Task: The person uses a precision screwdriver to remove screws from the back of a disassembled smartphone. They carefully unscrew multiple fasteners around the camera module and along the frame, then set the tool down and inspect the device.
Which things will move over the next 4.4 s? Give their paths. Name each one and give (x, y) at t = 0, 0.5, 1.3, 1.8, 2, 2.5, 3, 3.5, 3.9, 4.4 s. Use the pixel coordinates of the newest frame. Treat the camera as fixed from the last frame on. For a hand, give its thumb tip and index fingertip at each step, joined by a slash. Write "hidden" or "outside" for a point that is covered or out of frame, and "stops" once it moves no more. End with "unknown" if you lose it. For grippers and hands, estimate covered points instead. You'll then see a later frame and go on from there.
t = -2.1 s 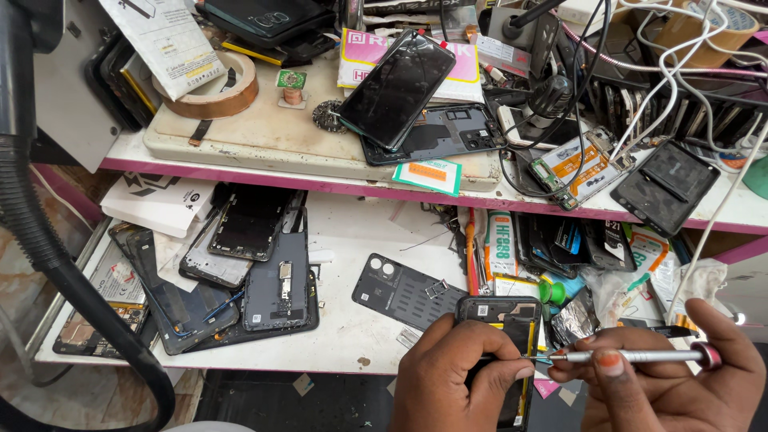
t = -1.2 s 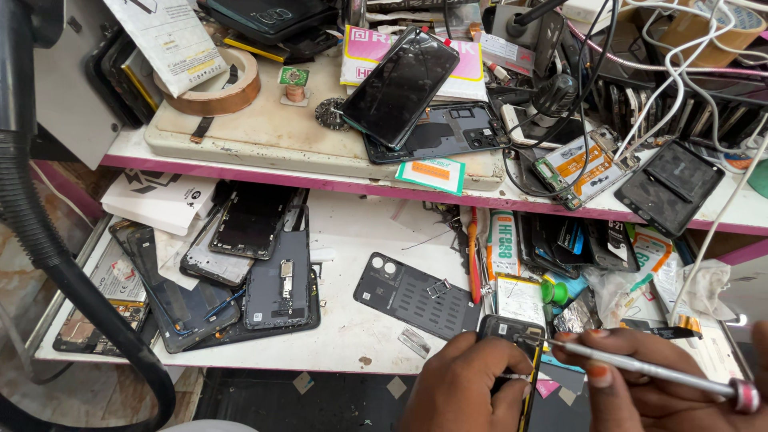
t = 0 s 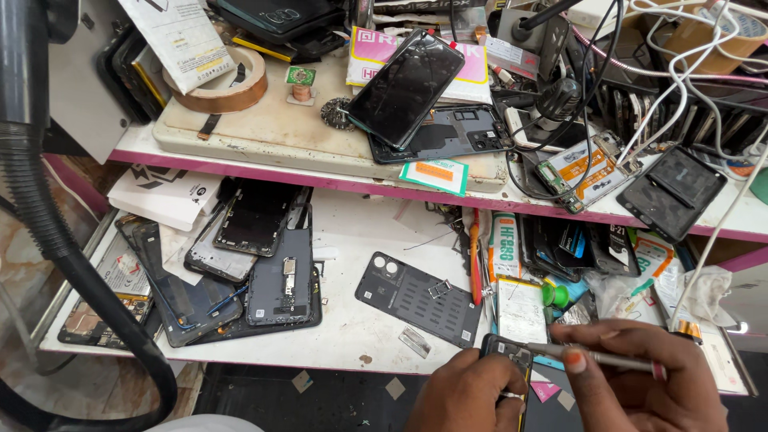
black smartphone with exposed yellow-edged battery: (499, 389) (498, 388) (459, 357) (408, 308) (394, 280) (428, 258) (455, 267) (489, 311) (486, 344) (488, 349)
silver precision screwdriver with red cap: (596, 358) (585, 349) (542, 320) (508, 321) (509, 323) (504, 321) (631, 324) (647, 342) (656, 352) (627, 368)
left hand: (519, 411)/(515, 392) (517, 413)/(513, 393) (447, 311)/(451, 301) (381, 274)/(315, 208) (347, 275)/(304, 244) (406, 298)/(381, 249) (440, 312)/(427, 255) (450, 314)/(433, 250) (462, 388)/(518, 322) (512, 349)/(523, 340)
right hand: (582, 347)/(620, 339) (573, 349)/(603, 337) (558, 327)/(549, 315) (516, 323)/(508, 315) (515, 325)/(506, 317) (522, 325)/(513, 319) (664, 338)/(655, 336) (702, 360)/(687, 362) (721, 377)/(701, 374) (679, 377)/(670, 383)

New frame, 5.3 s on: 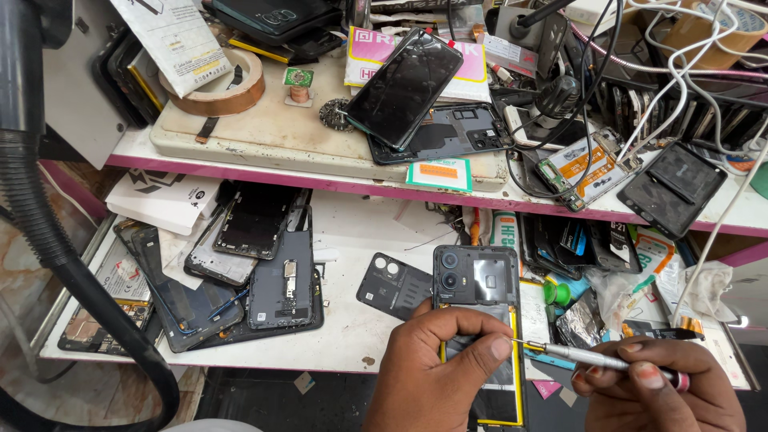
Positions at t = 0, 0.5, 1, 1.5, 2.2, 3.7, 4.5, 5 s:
black smartphone with exposed yellow-edged battery: (479, 338) (471, 346) (479, 343) (477, 343) (480, 346) (479, 353) (474, 354) (479, 356)
silver precision screwdriver with red cap: (602, 360) (601, 365) (623, 369) (618, 369) (616, 370) (589, 357) (571, 341) (575, 348)
left hand: (508, 343)/(505, 337) (499, 357)/(495, 349) (509, 359)/(500, 354) (510, 361)/(496, 358) (508, 363)/(502, 362) (495, 383)/(496, 369) (494, 378)/(494, 365) (497, 386)/(497, 375)
right hand: (647, 362)/(641, 356) (563, 361)/(701, 335) (597, 362)/(733, 346) (592, 364)/(712, 343) (590, 359)/(704, 341) (568, 339)/(641, 327) (562, 343)/(590, 332) (557, 337)/(600, 320)

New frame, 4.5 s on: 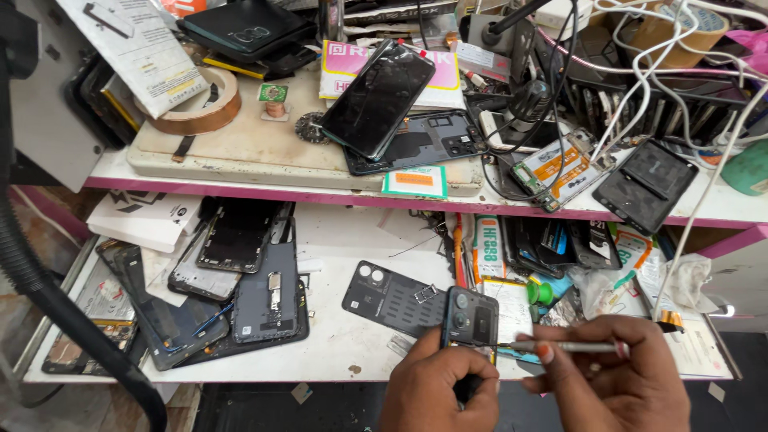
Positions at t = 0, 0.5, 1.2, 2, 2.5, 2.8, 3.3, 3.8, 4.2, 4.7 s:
black smartphone with exposed yellow-edged battery: (468, 362) (475, 365) (501, 356) (517, 354) (500, 345) (505, 357) (508, 348) (503, 352) (504, 357) (499, 361)
silver precision screwdriver with red cap: (564, 347) (569, 353) hidden hidden (751, 369) (650, 345) (653, 358) (632, 351) (627, 350) (629, 356)
left hand: (489, 386)/(489, 373) (493, 394)/(493, 383) (525, 367)/(519, 356) (536, 363)/(532, 351) (525, 358)/(523, 345) (527, 365)/(528, 350) (535, 368)/(530, 352) (540, 372)/(526, 360) (539, 375)/(531, 363) (532, 374)/(525, 363)
right hand: (555, 348)/(583, 336) (551, 343)/(593, 324) (608, 347)/(695, 294) (617, 337)/(725, 275) (619, 338)/(735, 262) (615, 347)/(744, 286) (629, 347)/(618, 339) (617, 341)/(603, 332) (612, 341)/(699, 297) (609, 350)/(660, 322)

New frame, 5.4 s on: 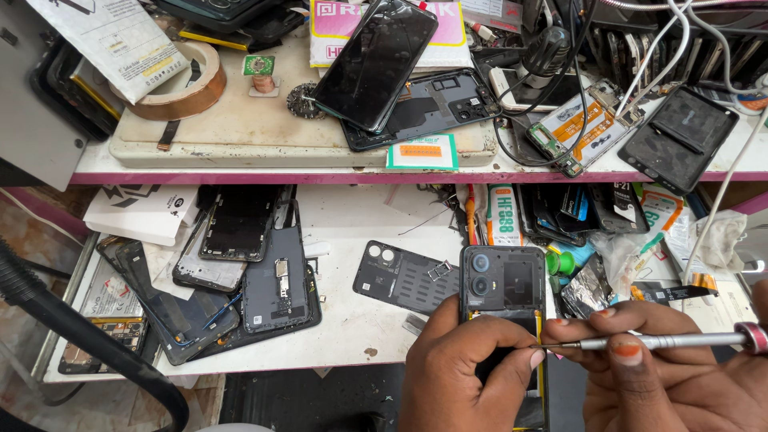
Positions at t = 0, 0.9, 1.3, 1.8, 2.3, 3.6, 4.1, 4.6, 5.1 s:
black smartphone with exposed yellow-edged battery: (503, 341) (508, 347) (519, 352) (517, 353) (512, 356) (507, 341) stops
silver precision screwdriver with red cap: (655, 342) (688, 324) (677, 323) (652, 318) (642, 319) (689, 337) (673, 345) (663, 339) (665, 340)
left hand: (533, 359)/(532, 345) (527, 377)/(523, 363) (543, 395)/(538, 380) (539, 394)/(535, 381) (529, 394)/(526, 383) (532, 361)/(529, 346) (527, 358)/(533, 337) stops
right hand: (632, 331)/(624, 316) (655, 315)/(664, 306) (621, 311)/(633, 299) (625, 315)/(700, 304) (627, 304)/(680, 309) (667, 328)/(747, 296) (671, 335)/(698, 299) (630, 341)/(635, 355) (633, 332)/(722, 306)

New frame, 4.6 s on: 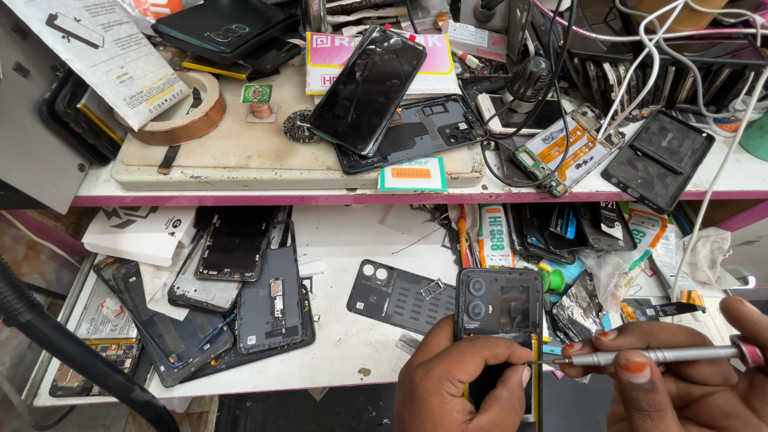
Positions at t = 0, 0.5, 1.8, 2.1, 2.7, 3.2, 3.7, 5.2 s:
silver precision screwdriver with red cap: (650, 356) (652, 358) (646, 367) (636, 376) (673, 370) (655, 353) (624, 334) (600, 334)
left hand: (515, 374)/(522, 355) (516, 377)/(523, 359) (529, 380)/(525, 366) (526, 383)/(519, 371) (539, 388)/(522, 361) (548, 398)/(534, 378) (539, 400)/(527, 378) (529, 402)/(518, 384)
right hand: (619, 360)/(627, 374) (622, 351)/(703, 323) (608, 366)/(613, 352) (592, 370)/(607, 358) (613, 357)/(620, 344) (635, 338)/(620, 330) (609, 321)/(650, 325) (591, 332)/(624, 330)

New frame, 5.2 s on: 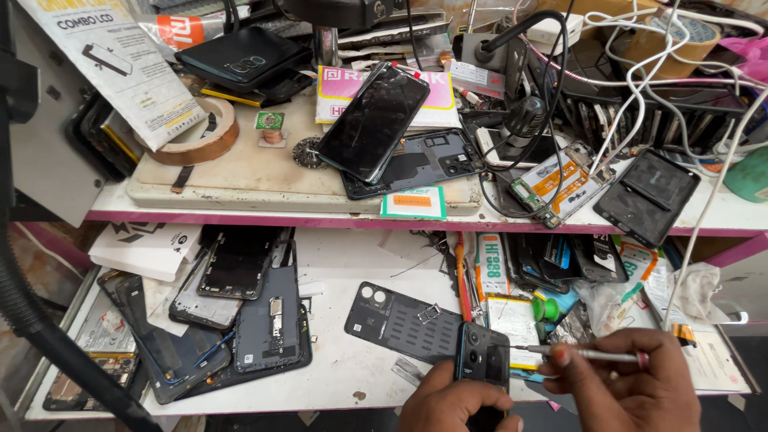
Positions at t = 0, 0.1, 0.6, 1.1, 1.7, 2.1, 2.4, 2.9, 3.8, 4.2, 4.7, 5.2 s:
black smartphone with exposed yellow-edged battery: (482, 391) (473, 382) (364, 353) stops
silver precision screwdriver with red cap: (581, 353) (576, 351) (503, 347) (496, 348) (479, 349) (476, 353) (476, 346) (493, 339) (491, 340) (496, 339) (488, 343) (504, 337)
left hand: (514, 422)/(503, 404) (502, 408)/(499, 387) (307, 319)/(349, 316) (283, 329)/(345, 316) (283, 332)/(343, 315) (282, 334)/(341, 319) (281, 336)/(342, 320) (288, 332)/(339, 318) (301, 331)/(344, 318) stops
right hand: (571, 351)/(603, 348) (576, 344)/(595, 352) (508, 352)/(502, 343) (505, 355)/(496, 342) (494, 357)/(482, 345) (489, 358)/(482, 350) (485, 351)/(476, 342) (503, 347)/(493, 339) (499, 343)/(491, 340) (507, 345)/(496, 337) (500, 349)/(489, 343) (514, 341)/(504, 336)

